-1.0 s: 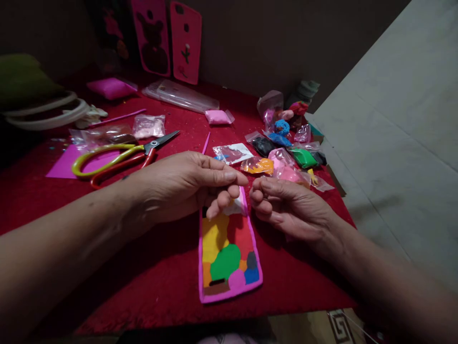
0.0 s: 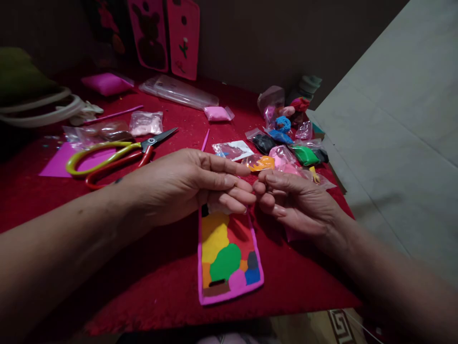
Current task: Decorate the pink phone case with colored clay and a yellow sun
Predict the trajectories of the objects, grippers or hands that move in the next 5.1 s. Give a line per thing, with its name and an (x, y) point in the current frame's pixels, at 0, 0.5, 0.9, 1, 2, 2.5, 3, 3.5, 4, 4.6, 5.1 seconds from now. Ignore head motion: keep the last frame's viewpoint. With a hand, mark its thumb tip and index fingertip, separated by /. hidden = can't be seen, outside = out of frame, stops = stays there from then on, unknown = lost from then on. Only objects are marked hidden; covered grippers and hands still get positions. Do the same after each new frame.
tiny reddish-brown clay piece: (256, 183) (250, 181) (250, 180) (251, 181) (251, 185) (251, 189) (257, 190) (257, 198) (252, 198) stops
left hand: (241, 186)/(254, 177) (240, 186)/(247, 178) (247, 185)/(249, 162) (248, 187)/(253, 162) (251, 193)/(253, 166) (255, 192)/(255, 168) (258, 202)/(264, 174) (259, 190)/(266, 170) (258, 195)/(268, 175) (259, 197)/(261, 191) (254, 194)/(257, 193)
right hand: (262, 178)/(262, 178) (263, 183)/(261, 170) (262, 185)/(261, 175) (262, 185)/(261, 174) (263, 188)/(260, 175) (262, 191)/(258, 181) (260, 194)/(257, 187) (252, 206)/(239, 197) (248, 203)/(238, 197) (250, 198)/(253, 201) (252, 197)/(249, 202)

